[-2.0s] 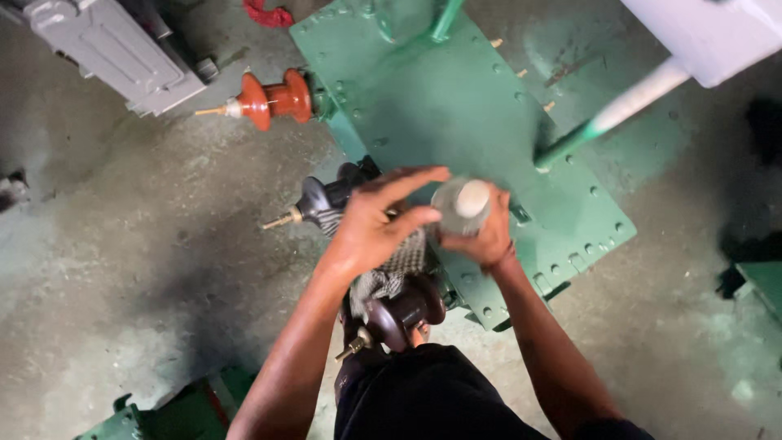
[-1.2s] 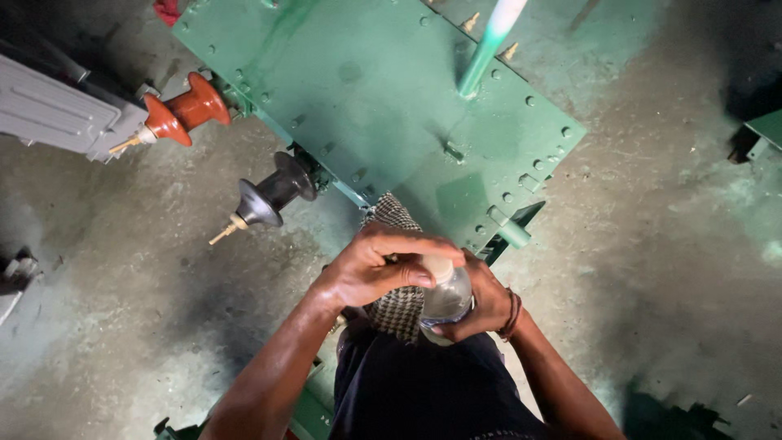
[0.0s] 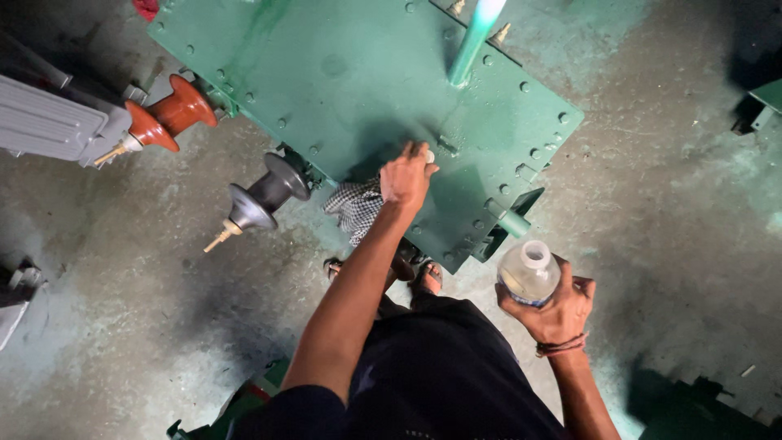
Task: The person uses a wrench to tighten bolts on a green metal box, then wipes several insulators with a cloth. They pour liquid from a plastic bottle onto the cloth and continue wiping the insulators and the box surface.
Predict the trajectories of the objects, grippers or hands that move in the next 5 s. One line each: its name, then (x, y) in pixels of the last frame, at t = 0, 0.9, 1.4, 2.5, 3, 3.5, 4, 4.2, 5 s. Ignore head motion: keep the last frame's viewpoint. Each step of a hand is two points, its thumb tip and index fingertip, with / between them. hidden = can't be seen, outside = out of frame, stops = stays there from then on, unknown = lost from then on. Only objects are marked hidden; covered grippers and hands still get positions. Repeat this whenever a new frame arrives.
clear plastic bottle with blue label: (528, 279) (404, 242) (425, 225) (385, 211) (450, 242) (513, 264) (473, 245) (464, 243) (434, 303)
white bottle cap: (428, 156) (414, 154) (414, 154) (414, 154) (414, 154) (427, 152) (422, 218) (411, 225) (370, 301)
black and white checkered cloth: (356, 208) (285, 265) (248, 313) (180, 291) (274, 291) (299, 227) stops
left hand: (439, 165)/(425, 144) (313, 231)/(310, 205) (317, 233)/(306, 208) (278, 211)/(282, 187) (310, 183)/(327, 193) (440, 157)/(430, 141) (435, 231)/(428, 210) (425, 237)/(424, 208) (375, 307)/(397, 273)
right hand: (500, 293)/(545, 260) (404, 270)/(405, 209) (418, 249)/(421, 187) (389, 235)/(381, 173) (438, 267)/(445, 228) (491, 281)/(528, 247) (462, 265)/(483, 225) (458, 269)/(474, 223) (452, 336)/(410, 284)

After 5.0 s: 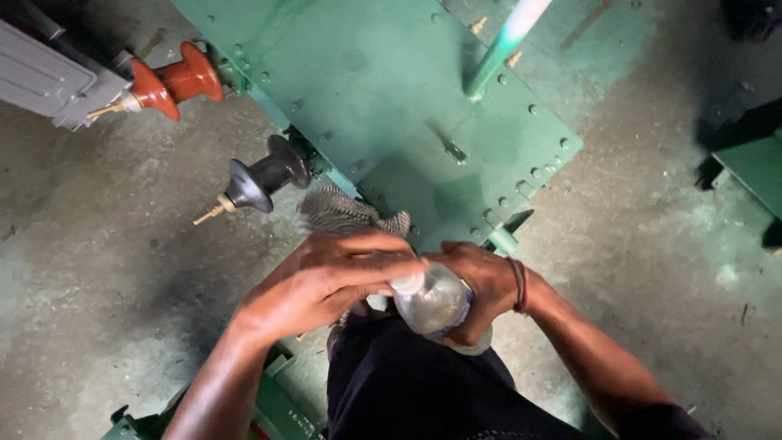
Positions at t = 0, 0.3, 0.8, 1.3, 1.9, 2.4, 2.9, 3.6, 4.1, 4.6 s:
clear plastic bottle with blue label: (437, 303) (425, 287) (530, 186) (507, 112) (489, 134) stops
white bottle cap: (407, 280) (500, 214) (600, 144) (543, 68) hidden hidden hidden hidden hidden hidden
black and white checkered cloth: (346, 218) (346, 218) (346, 218) (321, 254) (241, 271) (292, 288) (299, 252) (281, 214) (302, 223) (310, 213)
left hand: (392, 295)/(423, 262) (398, 299)/(388, 267) (323, 247)/(313, 219) (317, 247)/(310, 210) (230, 266)/(216, 265) (277, 218)/(253, 208) (279, 164)/(232, 164) (260, 153)/(235, 159) (263, 164)/(235, 163) (275, 198)/(264, 208)
right hand: (452, 338)/(415, 282) (436, 327)/(412, 270) (503, 209)/(528, 172) (480, 122)/(532, 88) (485, 196)/(523, 178) (338, 274)/(343, 266) (362, 246)/(362, 230) (350, 229)/(358, 231) (382, 237)/(380, 228) (376, 225)/(384, 223)

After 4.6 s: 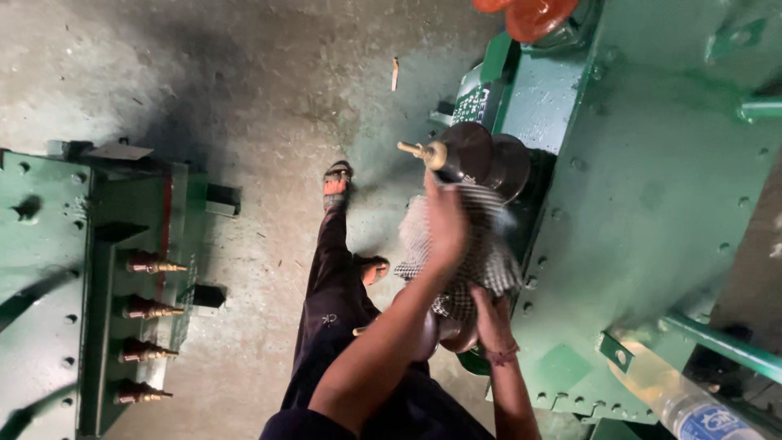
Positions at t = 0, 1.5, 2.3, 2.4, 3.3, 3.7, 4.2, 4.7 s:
black and white checkered cloth: (470, 244) (420, 256) (407, 257) (413, 252) (409, 229) (390, 221) (365, 194) (347, 180)
left hand: (450, 180)/(423, 163) (474, 196)/(484, 132) (489, 199)/(516, 161) (489, 207)/(492, 154) (444, 209)/(447, 158) (462, 186)/(495, 189) (407, 200)/(408, 201) (387, 187)/(386, 184)
right hand: (473, 285)/(471, 280) (420, 288)/(423, 267) (409, 291)/(414, 272) (412, 283)/(414, 265) (400, 241)/(392, 252) (352, 242)/(338, 255) (327, 200)/(323, 212) (330, 169)/(319, 176)

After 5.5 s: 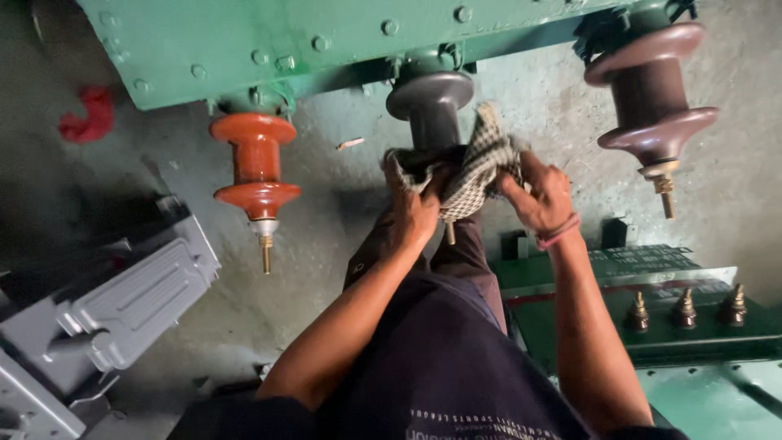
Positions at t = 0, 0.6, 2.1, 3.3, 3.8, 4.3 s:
black and white checkered cloth: (474, 174) (493, 198) (459, 177) (370, 198) (386, 194) (388, 190)
left hand: (446, 165)/(410, 145) (481, 209)/(482, 205) (440, 153)/(413, 109) (411, 147)/(432, 129) (397, 142)/(428, 142) (392, 156)/(433, 146)
right hand: (500, 179)/(517, 177) (520, 203)/(531, 198) (478, 200)/(492, 208) (298, 222)/(320, 242) (337, 203)/(357, 230) (311, 225)/(331, 240)

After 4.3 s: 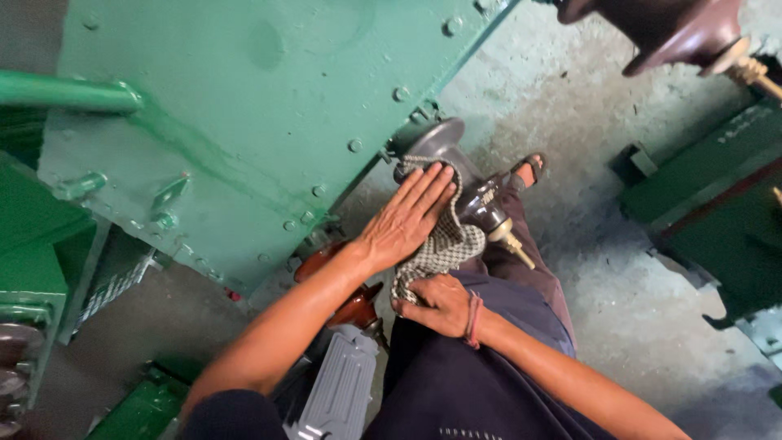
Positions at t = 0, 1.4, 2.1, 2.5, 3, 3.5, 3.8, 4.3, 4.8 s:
black and white checkered cloth: (440, 238) (433, 225) (436, 220) (427, 221) (494, 236) (483, 240) (461, 215) (476, 233) (425, 218)
left hand: (424, 209)/(451, 180) (451, 187)/(494, 156) (453, 221)/(487, 179) (448, 225)/(480, 189) (481, 203)/(493, 189) (443, 233)/(442, 211) (433, 220)/(442, 211) (459, 206)/(469, 199) (426, 231)/(417, 213)
right hand: (398, 306)/(422, 305) (481, 255)/(504, 253) (478, 253)/(491, 247) (470, 257)/(484, 253) (466, 255)/(475, 252) (481, 257)/(489, 235) (483, 258)/(500, 246) (497, 266)/(507, 252) (484, 261)/(502, 246)

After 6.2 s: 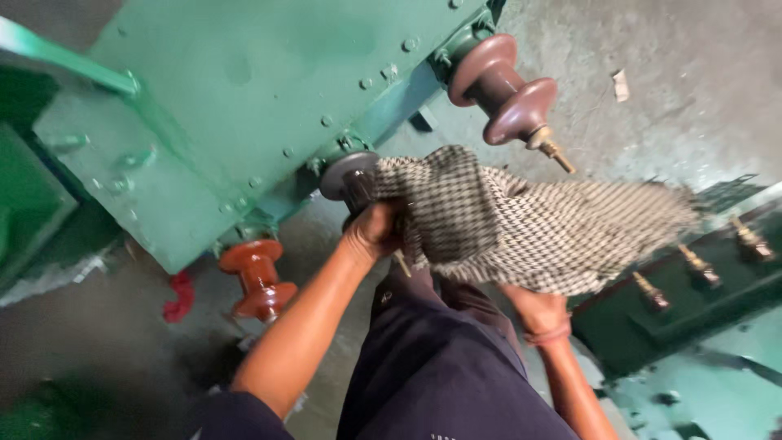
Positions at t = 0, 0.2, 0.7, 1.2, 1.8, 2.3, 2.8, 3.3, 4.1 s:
black and white checkered cloth: (519, 222) (526, 217) (460, 168) (490, 96) (390, 136) (388, 141) (346, 201) (389, 139) (445, 189)
left hand: (421, 222)/(438, 207) (436, 226)/(441, 205) (427, 155)/(436, 139) (424, 120)/(411, 135) (336, 195)/(312, 205) (317, 169)/(291, 192) (312, 182)/(294, 203) (408, 166)/(363, 201) (507, 265)/(485, 297)
right hand: (491, 280)/(507, 263) (551, 248)/(581, 208) (527, 189)/(522, 142) (562, 88)/(544, 105) (411, 105)/(400, 105) (365, 115)/(344, 96) (315, 120)/(291, 102) (365, 91)/(335, 148) (318, 84)/(309, 79)

